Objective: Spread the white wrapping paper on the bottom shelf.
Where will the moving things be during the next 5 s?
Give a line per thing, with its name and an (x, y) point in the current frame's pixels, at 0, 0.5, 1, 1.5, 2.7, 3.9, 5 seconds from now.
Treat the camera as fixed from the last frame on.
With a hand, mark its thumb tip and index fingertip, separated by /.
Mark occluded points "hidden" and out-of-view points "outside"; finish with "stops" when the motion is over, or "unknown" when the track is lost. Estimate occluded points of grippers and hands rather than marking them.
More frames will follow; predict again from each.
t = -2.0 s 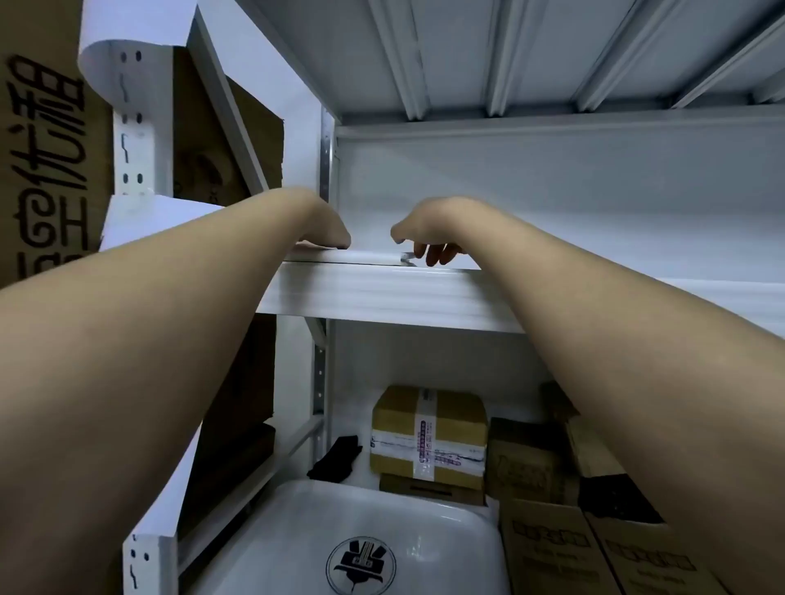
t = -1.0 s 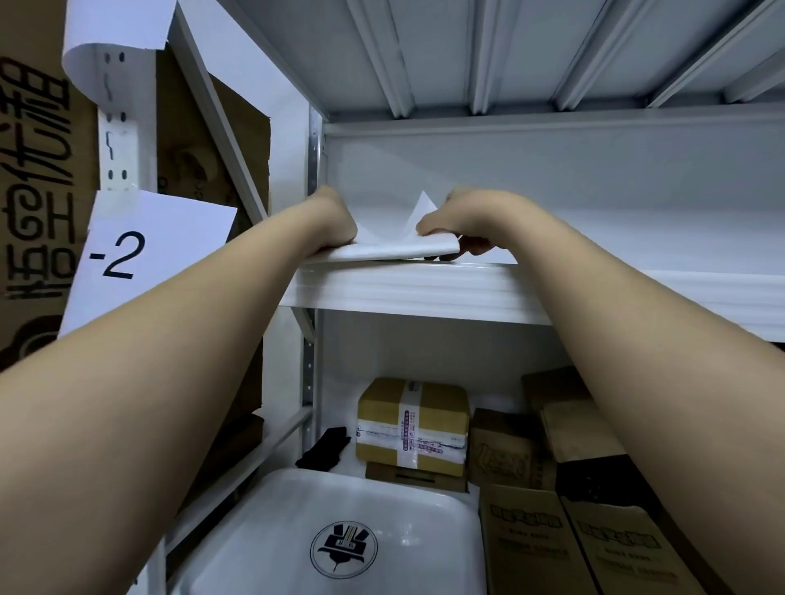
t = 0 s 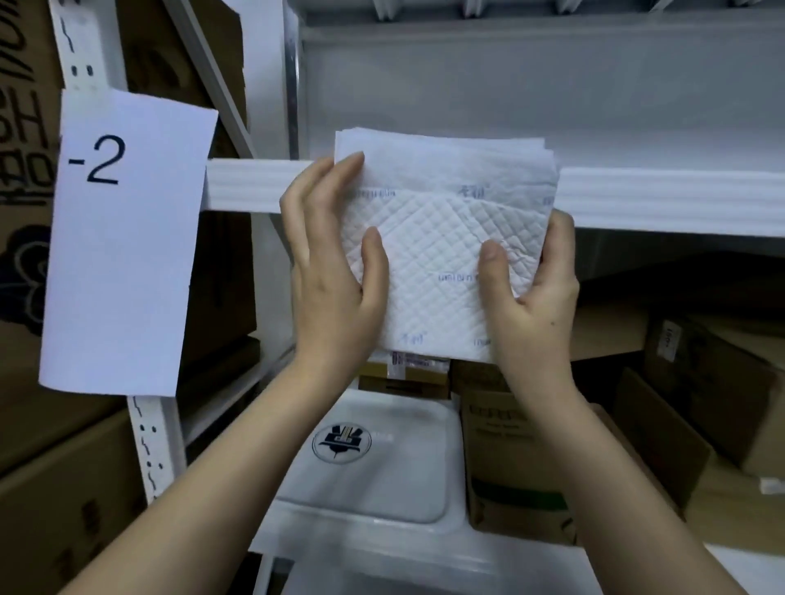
white wrapping paper: (442, 243) (420, 391) (389, 407) (362, 383) (346, 446) (384, 469) (347, 458)
left hand: (361, 226)/(341, 162) (365, 383)/(344, 335) (352, 413)/(361, 405) (332, 386)/(343, 375) (327, 422)/(334, 403) (390, 451)/(385, 417) (345, 367)/(344, 391)
right hand: (492, 237)/(512, 209) (457, 390)/(460, 364) (422, 398)/(442, 366) (396, 392)/(382, 397) (384, 423)/(383, 416) (393, 436)/(413, 423) (332, 378)/(319, 378)

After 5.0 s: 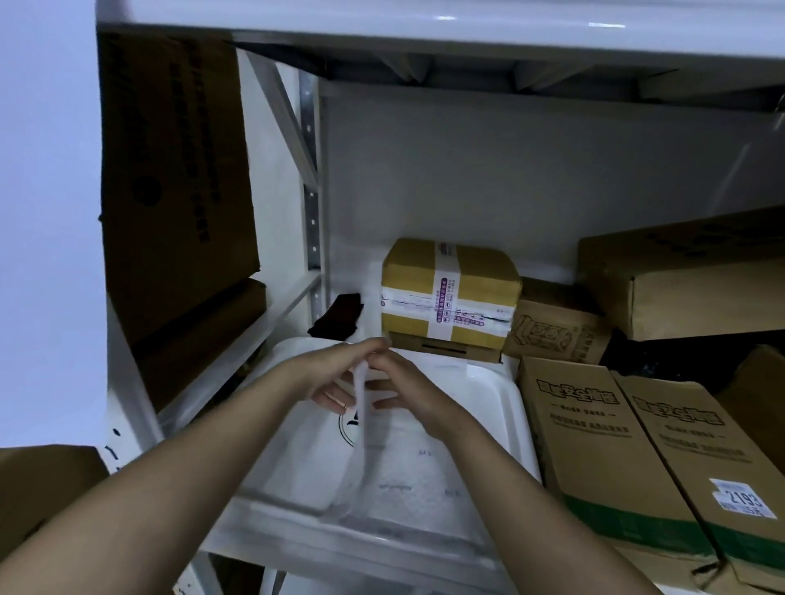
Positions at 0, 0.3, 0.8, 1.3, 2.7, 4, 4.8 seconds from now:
white wrapping paper: (392, 460) (354, 443) (322, 425) (317, 438) (347, 420) (390, 440) (378, 437)
left hand: (388, 338)/(382, 365) (307, 376)/(303, 353) (288, 382)/(286, 329) (317, 404)/(312, 373) (418, 417)/(409, 378) (388, 399)/(375, 366) (359, 375)/(333, 352)
right hand: (369, 352)/(350, 350) (357, 392)/(346, 386) (320, 441)/(329, 397) (324, 427)/(321, 397) (465, 392)/(451, 397) (414, 407)/(432, 376) (432, 394)/(461, 374)

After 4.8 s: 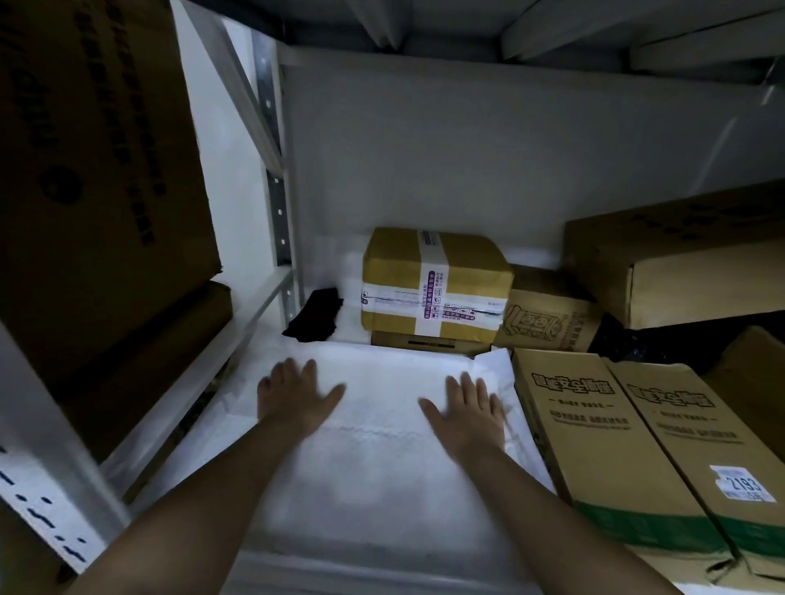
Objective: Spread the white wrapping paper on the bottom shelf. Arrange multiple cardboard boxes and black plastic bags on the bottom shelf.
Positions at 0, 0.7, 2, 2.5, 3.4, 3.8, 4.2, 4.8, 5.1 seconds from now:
white wrapping paper: (368, 448) (370, 448) (374, 476) (379, 463) (374, 464) (366, 454) stops
flat cardboard box with green stripe: (595, 448) (595, 448) (595, 448) (595, 448) (595, 448) (595, 448) (595, 448) (604, 463) (608, 459)
left hand: (344, 382)/(312, 357) (338, 393)/(303, 363) (317, 505)/(271, 455) (351, 446)/(323, 393) (380, 430)/(353, 389) (437, 430)/(416, 387) (499, 420)/(483, 390) (581, 417)/(579, 417) (579, 415)/(540, 405)
right hand: (424, 396)/(452, 371) (421, 406)/(444, 381) (440, 540)/(457, 494) (422, 470)/(442, 422) (438, 444)/(465, 423) (460, 417)/(470, 396) (522, 408)/(526, 384) (592, 432)/(606, 401) (614, 412)/(626, 403)

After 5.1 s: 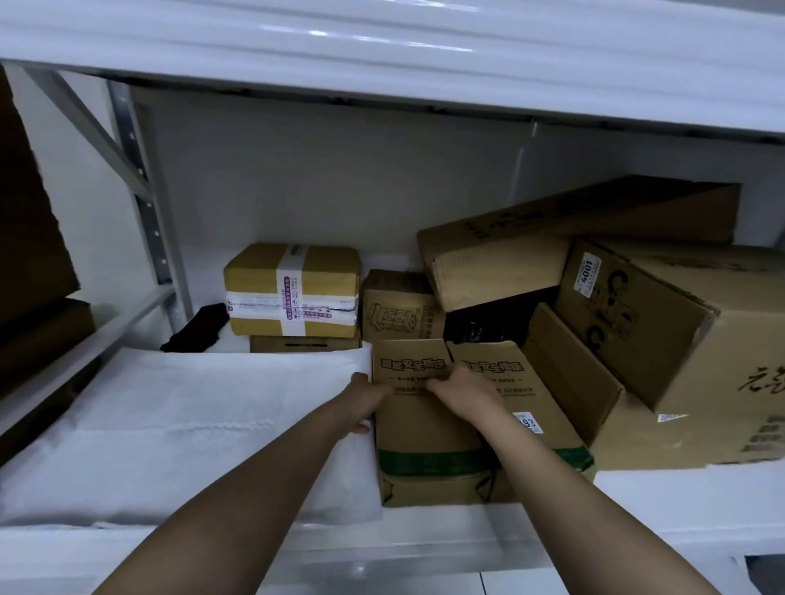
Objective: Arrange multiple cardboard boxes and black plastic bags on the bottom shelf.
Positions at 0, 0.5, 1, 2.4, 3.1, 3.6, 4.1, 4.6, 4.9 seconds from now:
flat cardboard box with green stripe: (424, 417) (424, 414) (423, 393) (312, 373) (239, 384) (187, 429) (162, 409) (161, 413) (163, 419)
left hand: (397, 383)/(378, 382) (405, 372)/(398, 385) (405, 351)/(406, 355) unknown
right hand: (426, 378)/(447, 372) (445, 372)/(451, 382) (450, 358)/(448, 368) (388, 308)/(368, 296) (295, 307)/(277, 340) (194, 355)/(195, 378) (170, 352)/(162, 377) (179, 363)/(188, 380) (194, 370)/(193, 388)

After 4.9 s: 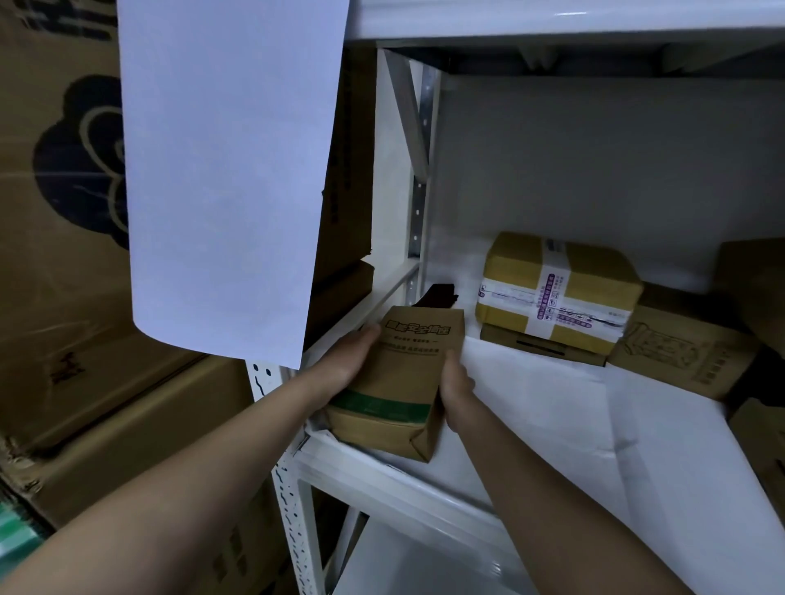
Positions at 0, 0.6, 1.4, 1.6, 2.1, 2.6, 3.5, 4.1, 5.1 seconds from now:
flat cardboard box with green stripe: (400, 378) (395, 378) (392, 377) (385, 376) (375, 367) stops
green-striped cardboard box with 2193 sticker: (763, 451) (763, 451) (763, 451) (763, 451) (763, 451) outside outside outside outside
left hand: (378, 319)/(382, 330) (388, 322)/(398, 349) (440, 403)/(421, 358) (450, 363)/(441, 359) (617, 372)/(610, 382) outside/(759, 440) outside (753, 448)/(755, 471) unknown
right hand: (451, 348)/(439, 362) (435, 351)/(451, 367) (430, 364)/(437, 359) (442, 355)/(443, 362) (648, 386)/(643, 401) outside outside outside (776, 343)/(710, 336)

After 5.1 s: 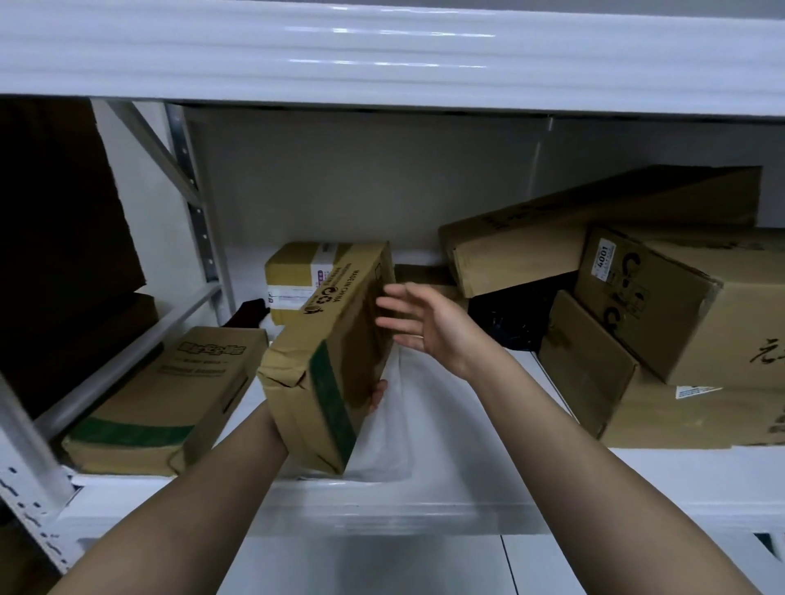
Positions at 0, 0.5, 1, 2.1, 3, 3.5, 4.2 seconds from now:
green-striped cardboard box with 2193 sticker: (329, 356) (322, 356) (296, 370) (271, 397) (270, 404) (272, 403) (271, 373)
right hand: (409, 285)/(385, 290) (365, 295)/(341, 318) (321, 324)/(328, 340) (310, 364)/(313, 378) (307, 372)/(323, 375) (324, 370)/(330, 379) (341, 334)/(346, 345)

